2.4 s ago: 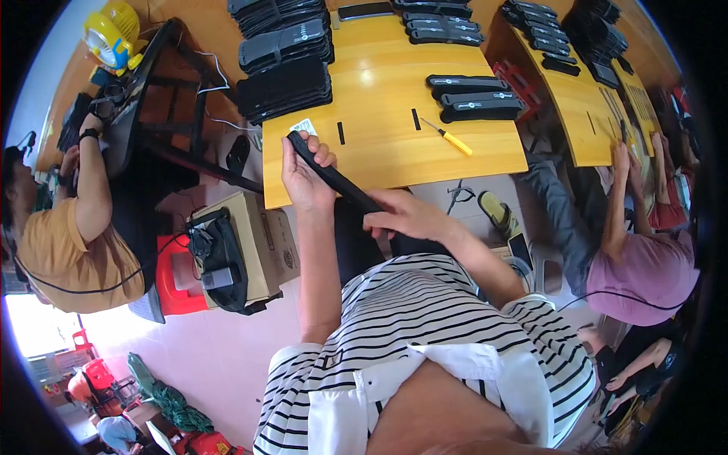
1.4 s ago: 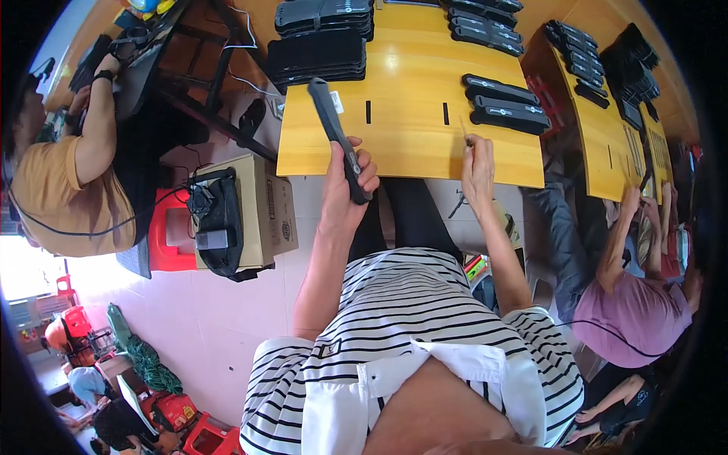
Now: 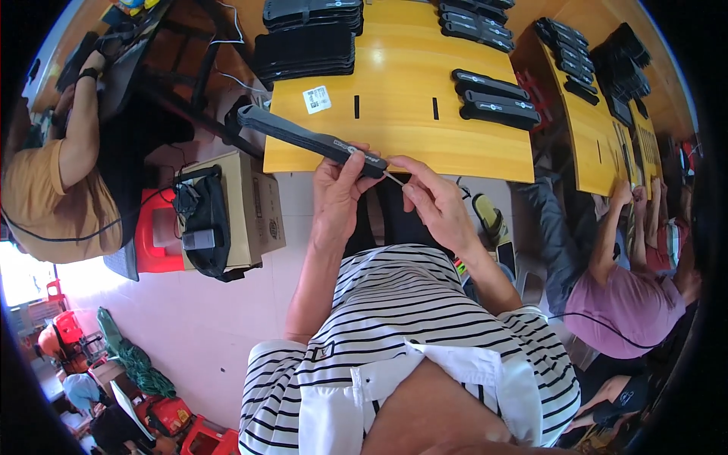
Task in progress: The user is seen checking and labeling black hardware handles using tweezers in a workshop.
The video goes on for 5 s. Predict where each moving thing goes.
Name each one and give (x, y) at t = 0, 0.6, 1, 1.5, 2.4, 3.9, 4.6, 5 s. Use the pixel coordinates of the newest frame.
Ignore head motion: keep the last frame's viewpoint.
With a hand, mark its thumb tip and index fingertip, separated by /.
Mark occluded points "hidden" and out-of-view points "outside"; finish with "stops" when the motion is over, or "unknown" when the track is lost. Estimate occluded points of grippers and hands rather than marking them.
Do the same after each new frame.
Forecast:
bundle of black straps: (313, 141) (304, 143) (300, 145) (331, 204) (307, 141) (362, 142) stops
yellow-handled pick tool: (407, 188) (409, 191) (416, 204) (417, 206) (418, 206) (426, 212) (429, 218) (416, 218)
left hand: (356, 154)/(362, 147) (359, 157)/(361, 144) (363, 158)/(362, 146) (384, 173)/(381, 157) (367, 165)/(371, 158) (373, 161)/(385, 169) (385, 192)/(389, 170) (378, 179)/(385, 159)
right hand: (410, 187)/(395, 164) (405, 187)/(389, 162) (404, 186)/(389, 158) (408, 183)/(393, 160) (406, 189)/(393, 173) (406, 193)/(386, 176) (407, 195)/(385, 183) (404, 190)/(384, 172)

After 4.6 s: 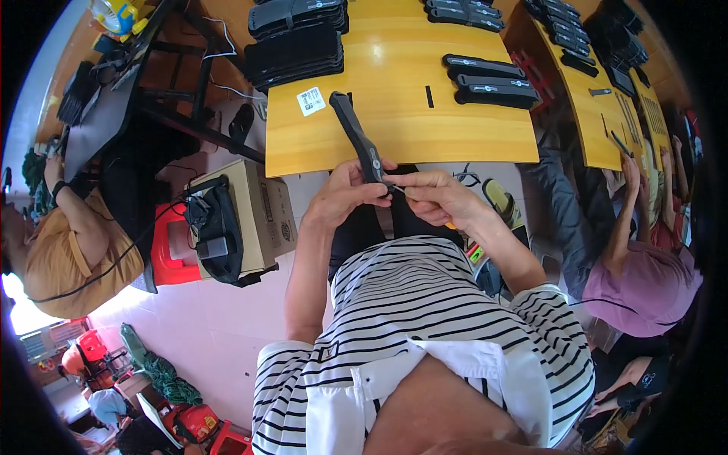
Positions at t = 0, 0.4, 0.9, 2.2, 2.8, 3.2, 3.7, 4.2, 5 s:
bundle of black straps: (361, 142) (358, 138) (370, 147) (403, 153) (417, 167) (413, 203) (307, 139) (304, 129) (304, 129)
yellow-handled pick tool: (430, 210) (415, 213) hidden (443, 169) (466, 87) outside (525, 40) (484, 111) (460, 151)
black strap with white logo: hidden hidden hidden (416, 168) (445, 96) (479, 0) (459, 37) (405, 110) (385, 137)
left hand: (386, 188)/(390, 166) (378, 176)/(384, 155) (389, 182)/(395, 166) (387, 156)/(408, 173) (404, 164)/(427, 179) (392, 206)/(416, 216) (311, 142)/(309, 143) (369, 140)/(383, 138) (349, 134)/(353, 129)
right hand: (409, 189)/(387, 179) (405, 184)/(384, 168) (408, 194)/(410, 182) (421, 165)/(416, 170) (459, 50)/(457, 60) outside outside (460, 105)/(452, 95) (436, 131)/(439, 135)

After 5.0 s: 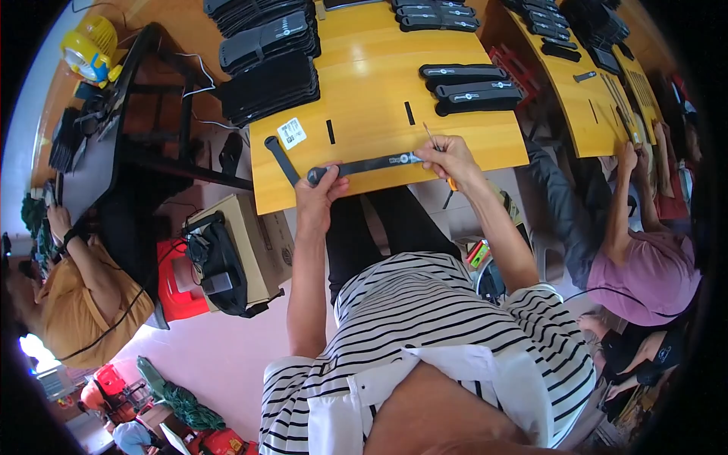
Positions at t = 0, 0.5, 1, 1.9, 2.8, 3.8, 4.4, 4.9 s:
bundle of black straps: (284, 163) (284, 163) (284, 163) (284, 163) (293, 177) (320, 175) (291, 186) (287, 188)
yellow-handled pick tool: (445, 168) (424, 104) (419, 100) (419, 101) (429, 157) (394, 221) stops
black strap with white logo: (367, 165) (363, 116) stops
left hand: (332, 166)/(335, 160) (329, 121)/(329, 124) (328, 118)/(325, 123) (323, 118)/(316, 115) (302, 168)/(283, 175) (339, 181)/(353, 180) (338, 185)/(338, 174) (338, 185)/(334, 173)
right hand: (418, 151)/(422, 154) (410, 104)/(413, 108) (410, 97)/(416, 99) (411, 99)/(417, 99) (423, 152)/(423, 151) (371, 194)/(366, 194) (384, 216)/(368, 187) (382, 213)/(365, 185)

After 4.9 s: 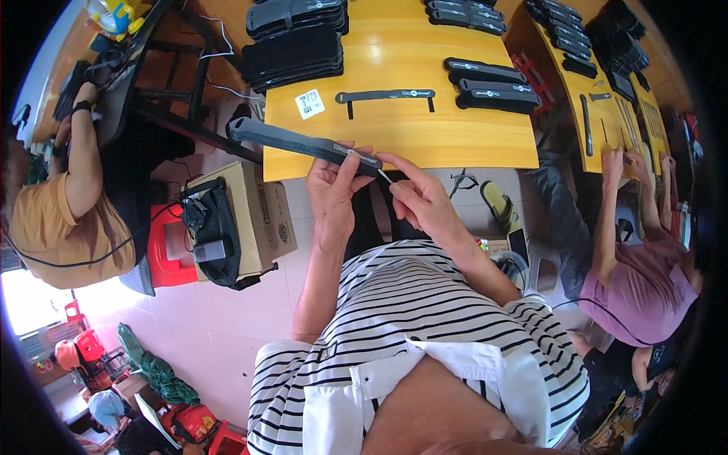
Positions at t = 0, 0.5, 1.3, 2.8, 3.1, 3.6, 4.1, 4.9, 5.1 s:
bundle of black straps: (305, 144) (306, 149) (306, 183) (323, 152) (349, 156) (361, 158) (362, 156) stops
yellow-handled pick tool: (403, 193) (412, 209) (410, 206) (424, 213) (423, 216) (421, 207) stops
left hand: (354, 155)/(351, 143) (357, 157)/(351, 144) (373, 165)/(360, 149) (369, 170)/(370, 160) (362, 170)/(374, 169) (375, 169)/(387, 172) (381, 175)/(390, 171) (383, 178)/(393, 168) (386, 182)/(393, 166)
right hand: (394, 189)/(380, 159) (396, 188)/(384, 157) (398, 180)/(386, 152) (406, 188)/(392, 181) (407, 199)/(400, 198) (414, 201)/(393, 177) (411, 199)/(390, 176) (411, 192)/(392, 174) (416, 192)/(395, 175)

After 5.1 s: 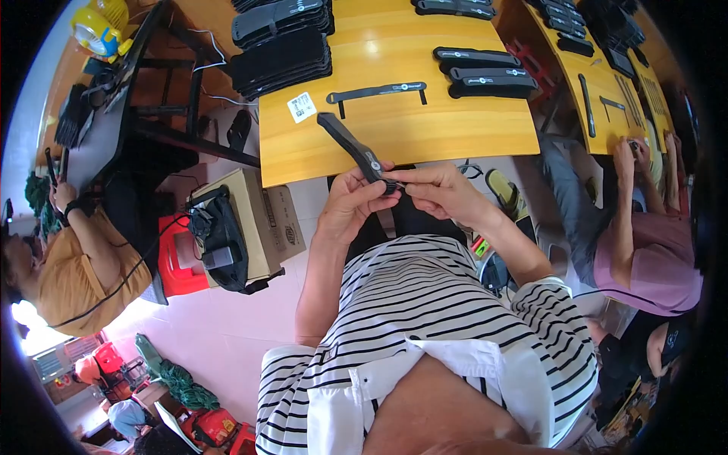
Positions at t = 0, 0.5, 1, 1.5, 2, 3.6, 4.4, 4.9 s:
bundle of black straps: (357, 151) (359, 150) (380, 160) (368, 160) (356, 151) (392, 136) (298, 143) (290, 138)
yellow-handled pick tool: (419, 198) (418, 199) hidden hidden hidden hidden (517, 71) (490, 125)
black strap with white logo: hidden hidden (398, 158) hidden hidden outside (442, 46) (416, 134)
left hand: (380, 180)/(387, 163) (384, 184)/(391, 166) (393, 193)/(399, 179) (376, 167)/(391, 163) (371, 163)/(380, 165) (372, 174)/(397, 191) (312, 148)/(303, 151) (320, 137)/(308, 122)
right hand: (410, 188)/(388, 173) (409, 190)/(387, 173) (420, 160)/(403, 145) (418, 176)/(396, 159) (414, 186)/(409, 155) outside (496, 22)/(490, 26) (457, 123)/(444, 119)

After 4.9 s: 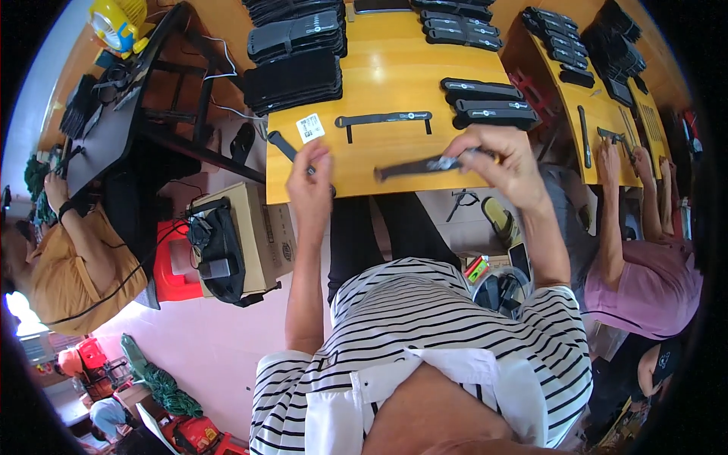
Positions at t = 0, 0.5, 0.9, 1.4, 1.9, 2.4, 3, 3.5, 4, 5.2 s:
yellow-handled pick tool: (496, 162) (461, 182) (463, 172) (453, 134) (450, 129) (451, 127) (447, 125) (447, 125) (447, 124) (446, 116)
black strap with white logo: (427, 166) (403, 193) (387, 155) (385, 126) (385, 126) (385, 124) (384, 125) (385, 124) stops
left hand: (330, 159)/(319, 143) (373, 202)/(372, 204) (343, 156)/(345, 158) (342, 127)/(341, 131) (342, 129)/(339, 132) (342, 127)/(339, 131) (341, 126)/(337, 131) (341, 126)/(337, 132) (341, 125)/(337, 132) (332, 120)/(330, 122)
right hand: (465, 158)/(454, 153) (445, 185)/(441, 179) (441, 151)/(441, 155) (433, 122)/(435, 125) (433, 122)/(436, 126) (436, 120)/(436, 127) (435, 120)/(438, 127) (435, 120)/(438, 127) (434, 120)/(438, 126) (438, 114)/(439, 116)

